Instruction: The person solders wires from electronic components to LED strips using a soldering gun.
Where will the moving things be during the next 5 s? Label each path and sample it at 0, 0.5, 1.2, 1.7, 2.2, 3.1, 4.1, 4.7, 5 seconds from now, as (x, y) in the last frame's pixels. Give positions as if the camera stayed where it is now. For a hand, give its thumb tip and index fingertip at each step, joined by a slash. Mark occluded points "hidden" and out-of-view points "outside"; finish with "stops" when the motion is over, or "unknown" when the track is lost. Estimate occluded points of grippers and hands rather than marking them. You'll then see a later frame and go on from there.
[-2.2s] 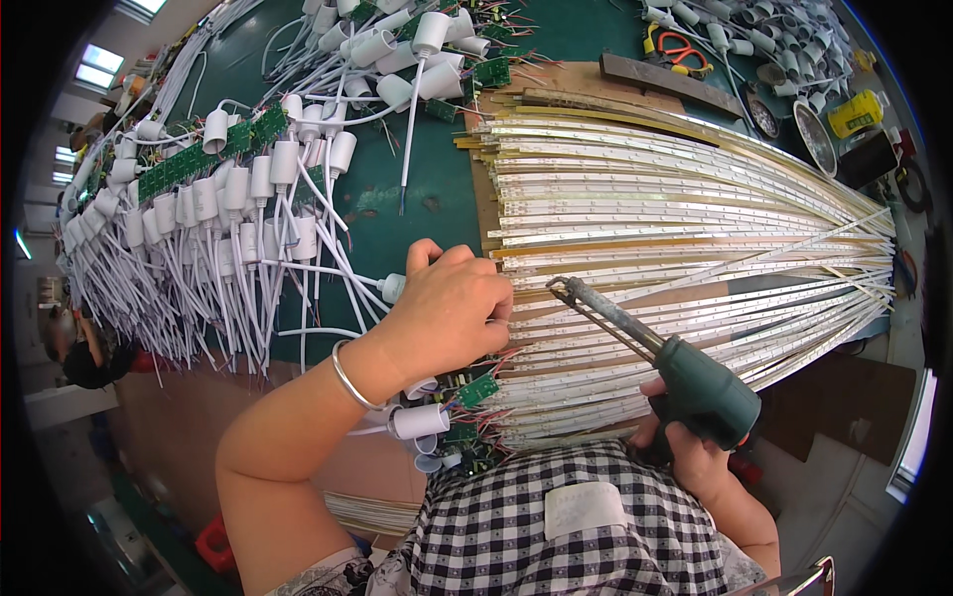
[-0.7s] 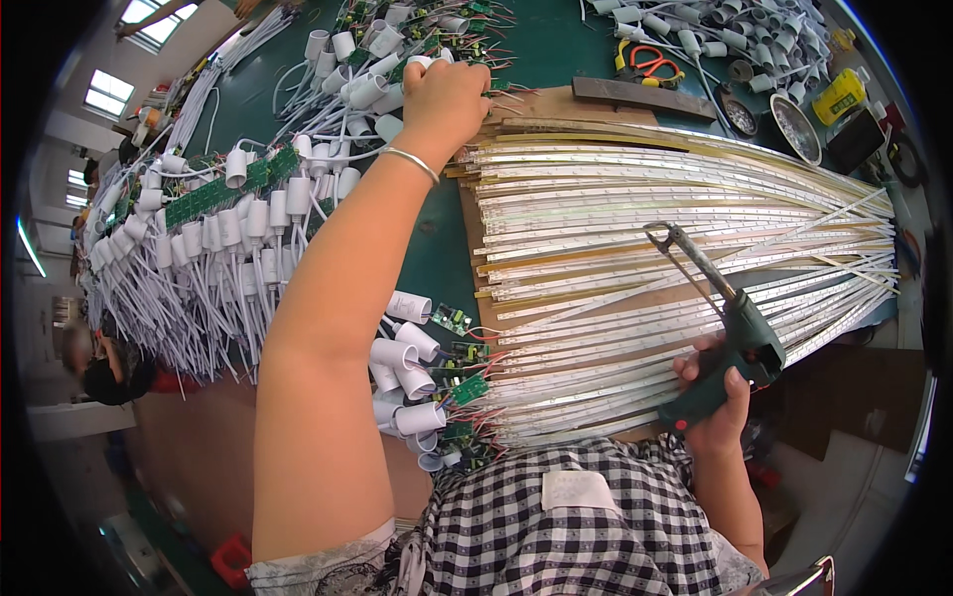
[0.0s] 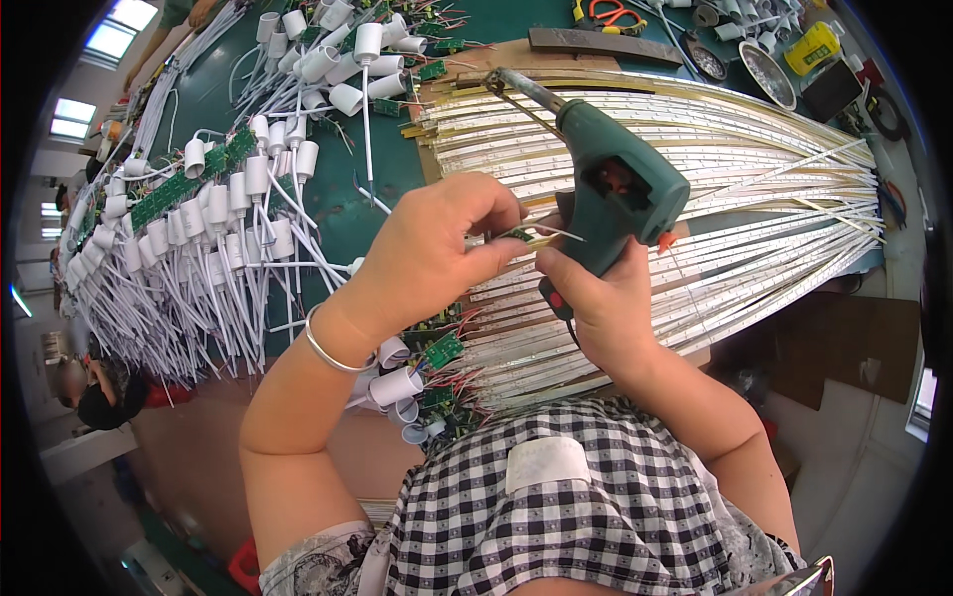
green soldering gun: (610, 171) (599, 190) (620, 200) (613, 231) (597, 238) (588, 236) (570, 244) (569, 234) (571, 218)
left hand: (511, 248)/(502, 224) (517, 271)/(514, 249) (510, 306)/(509, 284) (533, 309)/(526, 294) (530, 308)/(515, 298) (518, 319)/(508, 317) (516, 334)/(514, 309) (497, 323)/(509, 314) (496, 306)/(505, 299)
right hand: (543, 256)/(560, 214) (532, 265)/(535, 246) (561, 269)/(562, 240) (557, 300)/(552, 285) (542, 305)/(542, 282) (539, 309)/(538, 292) (530, 309)/(532, 288) (529, 303)/(532, 284) (528, 294)/(539, 265)

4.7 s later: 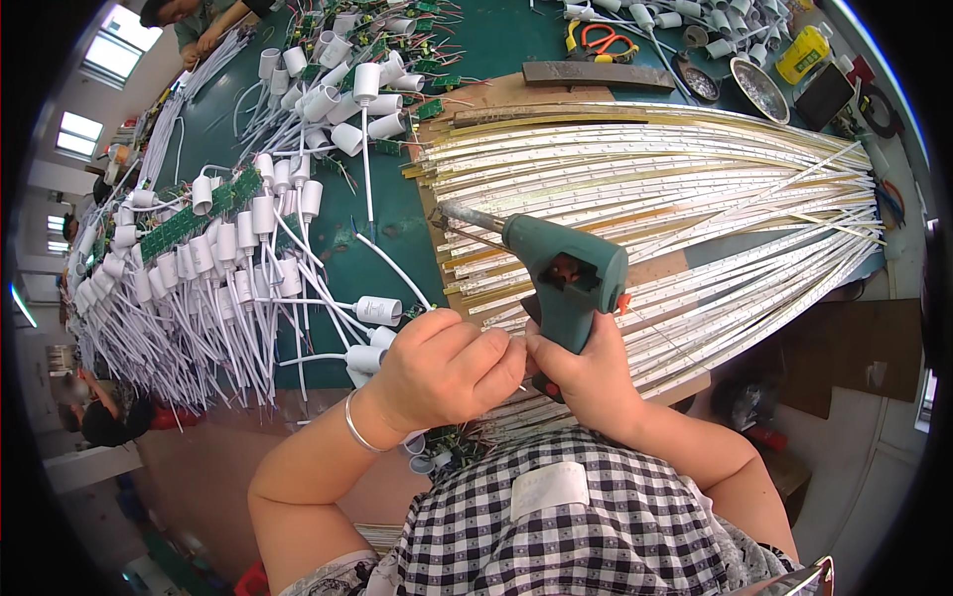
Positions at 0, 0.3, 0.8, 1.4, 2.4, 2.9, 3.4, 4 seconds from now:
green soldering gun: (566, 268) (567, 253) (567, 232) (610, 278) (614, 297) stops
left hand: (498, 358)/(509, 349) (496, 342)/(505, 335) (480, 326)/(501, 315) (435, 351)/(444, 348) (451, 353)/(463, 343) stops
right hand: (528, 338)/(531, 319) (527, 330)/(537, 300) (523, 312)/(537, 282) (568, 352)/(558, 303) (575, 369)/(562, 328) (574, 374)/(563, 326) stops

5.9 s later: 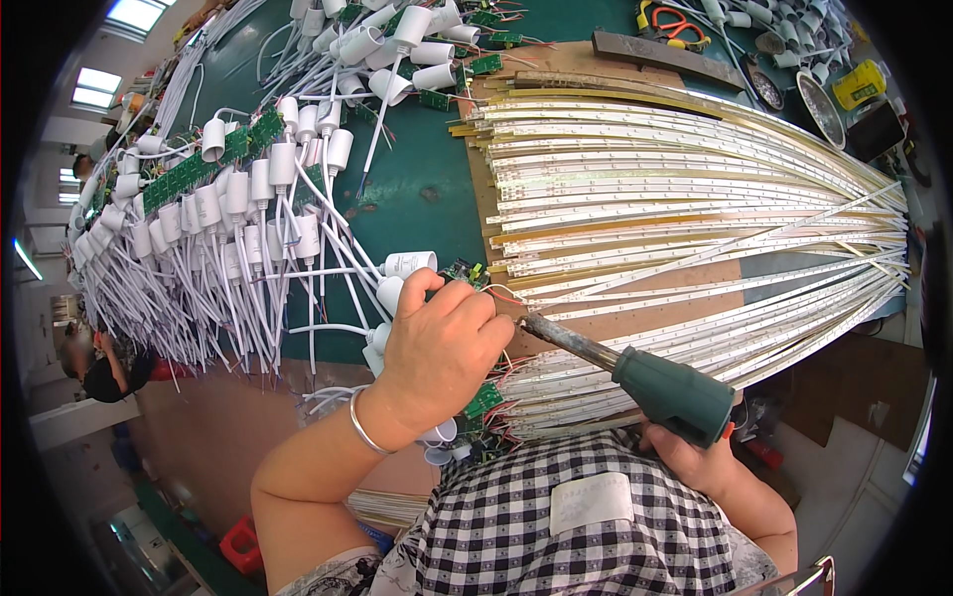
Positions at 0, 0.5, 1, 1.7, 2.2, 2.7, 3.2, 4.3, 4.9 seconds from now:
green soldering gun: (670, 393) (684, 395) (698, 399) (693, 396) (693, 396) (693, 397) (676, 395) (741, 360) (741, 357)
right hand: (645, 439)/(639, 403) (655, 437)/(647, 402) (673, 438)/(667, 388) (669, 434)/(661, 390) (671, 432)/(661, 389) (661, 438)/(654, 400) (649, 440)/(642, 406) (712, 402)/(707, 343) (710, 399)/(707, 341)

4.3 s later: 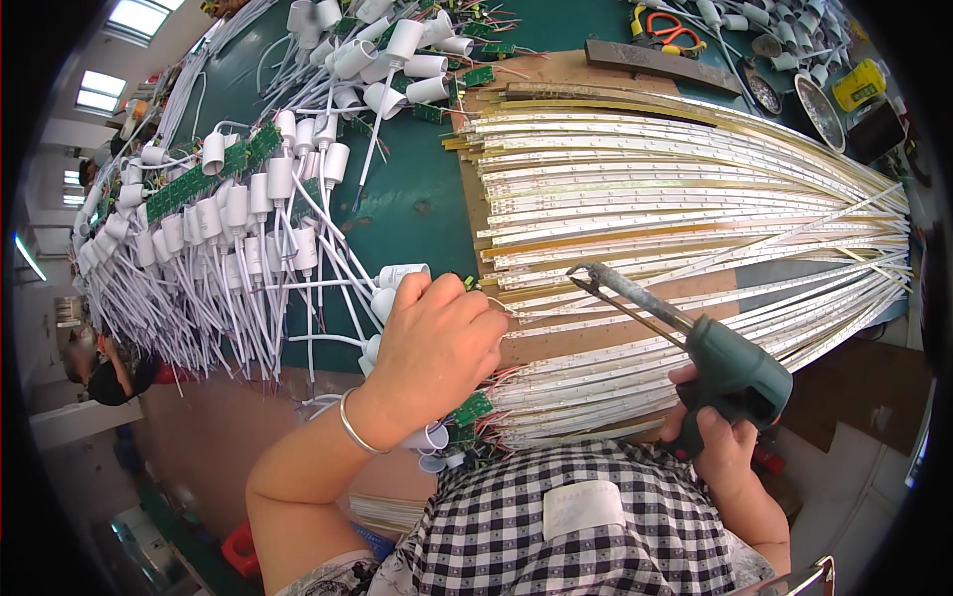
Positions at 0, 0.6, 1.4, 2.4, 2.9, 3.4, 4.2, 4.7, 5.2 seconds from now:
green soldering gun: (733, 371) (733, 369) (755, 300) (749, 300) (744, 309) (742, 310) (738, 312) (701, 407) (678, 404)
white cap with cable and circuit board: (399, 274) (399, 274) (424, 308) (429, 306) hidden hidden hidden hidden hidden
white cap with cable and circuit board: (381, 304) (378, 303) (391, 321) (385, 315) stops
white cap with cable and circuit board: (384, 100) (384, 100) (384, 100) (361, 103) (432, 249) (432, 260) stops
left hand: (488, 340)/(493, 335) (486, 342)/(489, 336) (491, 389)/(494, 380) (436, 120)/(433, 115) (495, 335)/(494, 333) (499, 330)/(501, 329) stops
right hand: (702, 413)/(699, 354) (701, 411)/(699, 352) (739, 341)/(721, 290) (726, 340)/(716, 289) (721, 350)/(712, 295) (716, 354)/(704, 297) (710, 360)/(695, 306) (657, 445)/(653, 416) (646, 447)/(639, 414)

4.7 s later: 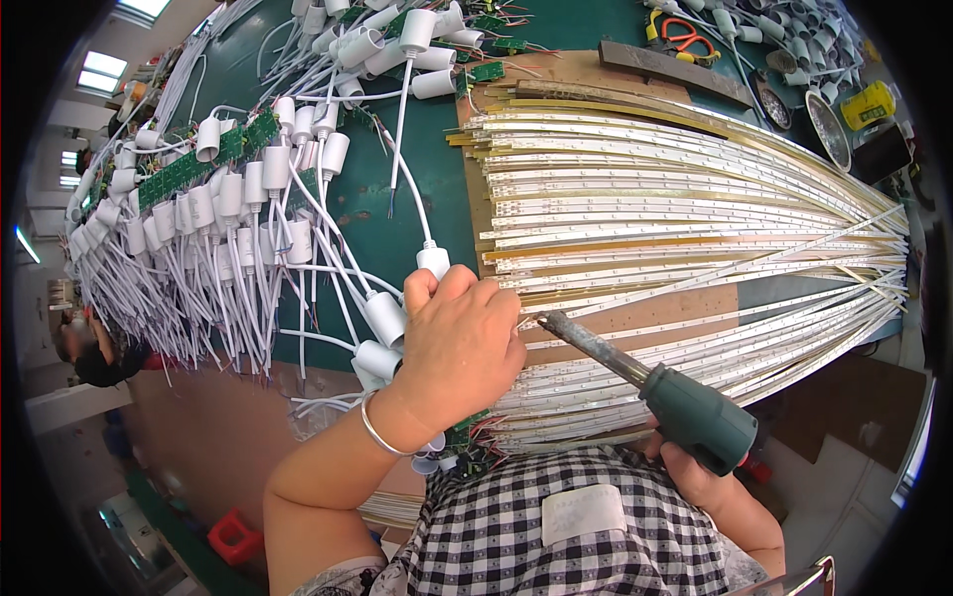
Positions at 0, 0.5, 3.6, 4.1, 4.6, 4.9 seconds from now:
green soldering gun: (697, 417) (674, 412) (673, 409) (696, 412) stops
right hand: (652, 453)/(650, 423) (641, 454)/(635, 421) (642, 455)/(637, 420) (666, 447)/(664, 401) stops

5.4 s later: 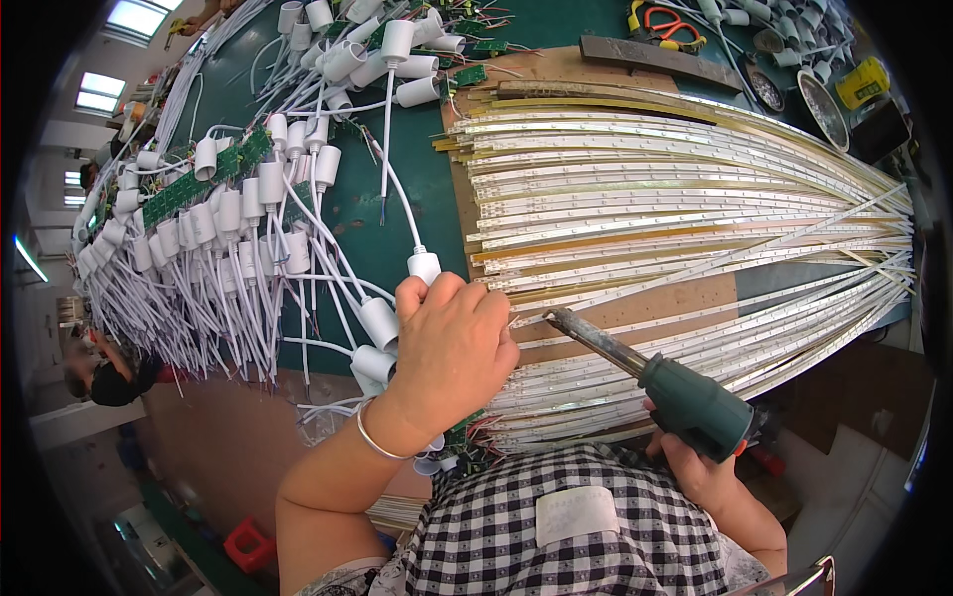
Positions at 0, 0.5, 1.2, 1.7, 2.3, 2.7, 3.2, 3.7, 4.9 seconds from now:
green soldering gun: (695, 404) (696, 403) (697, 404) (685, 410) (695, 409) (683, 414) (687, 412) (735, 392) (773, 260)
white cap with cable and circuit board: (423, 267) (423, 265) (422, 261) (424, 262) (424, 261) (422, 262) (425, 258) (425, 260) (435, 292)
long white LED strip: (715, 262) (715, 262) (715, 262) (715, 262) (715, 262) (715, 262) (715, 262) (715, 262) (679, 332)
left hand: (496, 332)/(492, 335) (509, 332)/(506, 332) (494, 333)/(495, 334) (494, 335)/(497, 335) (494, 335)/(498, 332) (494, 335)/(498, 332) (494, 333)/(496, 333) (499, 330)/(499, 332) (508, 397)/(506, 377)
right hand: (659, 440)/(657, 408) (670, 439)/(662, 390) (669, 441)/(663, 391) (648, 453)/(642, 420) (656, 454)/(656, 417) (646, 454)/(643, 423) (645, 451)/(641, 420) (698, 427)/(698, 374) (765, 300)/(734, 251)

